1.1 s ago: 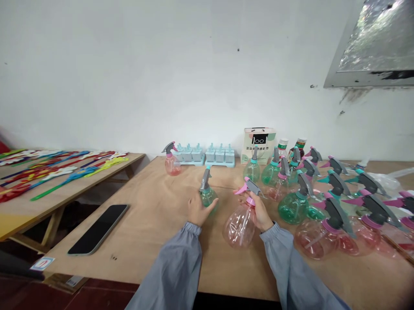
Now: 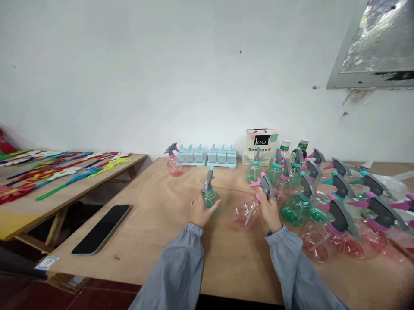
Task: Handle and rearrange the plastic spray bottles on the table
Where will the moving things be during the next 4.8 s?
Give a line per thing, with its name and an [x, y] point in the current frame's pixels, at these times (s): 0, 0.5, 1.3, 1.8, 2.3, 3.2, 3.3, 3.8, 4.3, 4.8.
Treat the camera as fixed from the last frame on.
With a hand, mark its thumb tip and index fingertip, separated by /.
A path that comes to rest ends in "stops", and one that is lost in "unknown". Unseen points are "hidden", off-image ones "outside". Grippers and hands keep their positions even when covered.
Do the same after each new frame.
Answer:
pink spray bottle: [251, 207] [260, 196] [259, 179] stops
green spray bottle: [210, 195] [210, 197] [214, 198] [236, 212] [242, 212] [243, 221] [244, 219] [243, 219] [244, 218] [247, 215]
pink spray bottle: [175, 163] [175, 163] [175, 163] [175, 163] [184, 173] [205, 194] stops
left hand: [217, 200]/[206, 190] [217, 200]/[206, 190] [217, 201]/[210, 190] [192, 176]/[191, 170] unknown
right hand: [258, 188]/[254, 187] [253, 195]/[273, 181] [246, 195]/[257, 181] [230, 204]/[236, 185] [238, 204]/[240, 188] [252, 193]/[247, 192] stops

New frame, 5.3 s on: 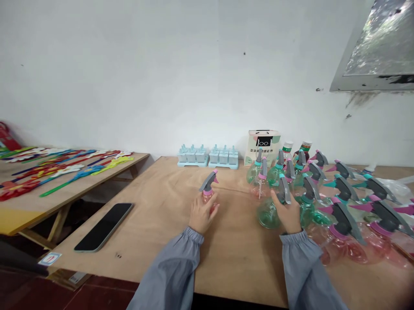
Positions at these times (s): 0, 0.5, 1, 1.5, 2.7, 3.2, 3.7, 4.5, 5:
green spray bottle: [272, 208] [271, 206] [271, 206] [270, 208] [269, 207] [269, 208] [269, 207] [264, 209] [251, 209]
pink spray bottle: [208, 195] [213, 203] [215, 202] [221, 211] [222, 216] [222, 216] [203, 201] hidden hidden
left hand: [216, 205]/[216, 193] [224, 230]/[222, 211] [225, 194]/[222, 176] [219, 194]/[218, 189] [222, 197]/[225, 187] [223, 197]/[226, 187] [212, 189]/[208, 182] unknown
right hand: [270, 192]/[272, 193] [267, 191]/[275, 186] [267, 198]/[278, 190] [266, 199]/[275, 192] [266, 200]/[271, 197] [266, 200]/[269, 197] [266, 200]/[269, 198] [260, 204]/[265, 198] [246, 218]/[256, 199]

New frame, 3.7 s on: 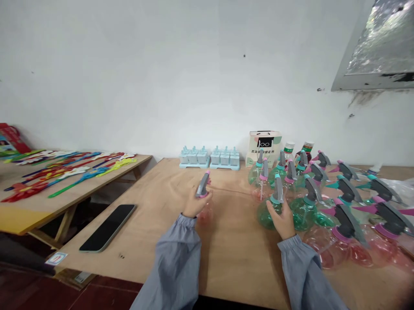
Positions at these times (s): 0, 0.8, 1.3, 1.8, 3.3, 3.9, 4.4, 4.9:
green spray bottle: [271, 208] [266, 211] [253, 209] [242, 209] [225, 221] [225, 217] [221, 210] [163, 202]
pink spray bottle: [204, 202] hidden hidden [179, 165] stops
right hand: [268, 201]/[271, 199] [262, 205]/[267, 199] [248, 219]/[258, 201] [236, 224]/[246, 203] [256, 196]/[269, 188] [253, 200]/[267, 191] [253, 201]/[266, 191] [251, 199]/[266, 187]

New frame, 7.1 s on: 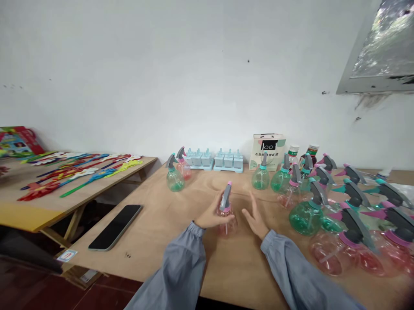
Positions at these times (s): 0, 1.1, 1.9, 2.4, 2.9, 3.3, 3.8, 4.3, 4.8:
pink spray bottle: [226, 215] [218, 235] [217, 236] [218, 232] [204, 218] [193, 206] [159, 201] [164, 195] [160, 188]
green spray bottle: [261, 176] [258, 204] [257, 207] [258, 206] [258, 206] [258, 207] [259, 207] [257, 206] [255, 207]
left hand: [233, 217]/[231, 188] [211, 199]/[233, 204] [214, 206]/[226, 208] [207, 206]/[223, 205] unknown
right hand: [242, 208]/[249, 191] [253, 212]/[265, 196] [253, 215]/[264, 198] stops

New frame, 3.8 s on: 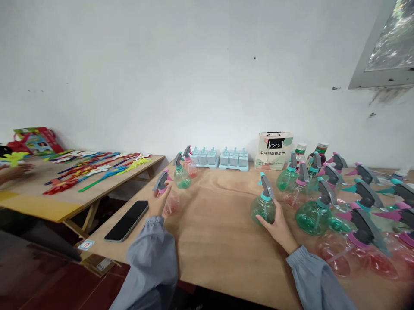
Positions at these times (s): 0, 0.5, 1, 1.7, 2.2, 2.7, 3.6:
pink spray bottle: [168, 197] [172, 192] [168, 186] stops
green spray bottle: [264, 205] [262, 204] [261, 205] [255, 212] [251, 214] [240, 218] [238, 229]
pink spray bottle: [346, 248] [346, 248] [346, 248] [346, 248] [346, 248] [323, 253] [267, 201]
right hand: [258, 214]/[269, 197] [257, 214]/[269, 197] [255, 215]/[267, 198] [249, 223]/[265, 202] [348, 274]/[354, 255] [311, 263]/[327, 248] [260, 211]/[272, 198]

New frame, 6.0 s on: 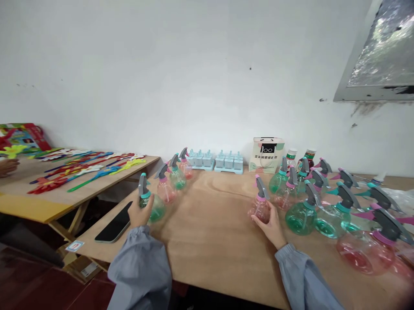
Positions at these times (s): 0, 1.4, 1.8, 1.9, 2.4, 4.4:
pink spray bottle: [260, 205] [259, 208] [249, 209] [243, 215] [234, 214] [220, 202]
green spray bottle: [302, 214] [302, 214] [302, 214] [302, 214] [304, 213] [268, 213]
left hand: [154, 196]/[148, 196] [137, 206]/[115, 204] [240, 216]/[226, 185] [254, 217]/[240, 185] [242, 204]/[240, 196] [226, 191]/[221, 189]
right hand: [254, 214]/[266, 201] [251, 218]/[263, 202] [248, 223]/[251, 204] [253, 223]/[253, 206] [299, 208]/[321, 204] [266, 216]/[275, 204]

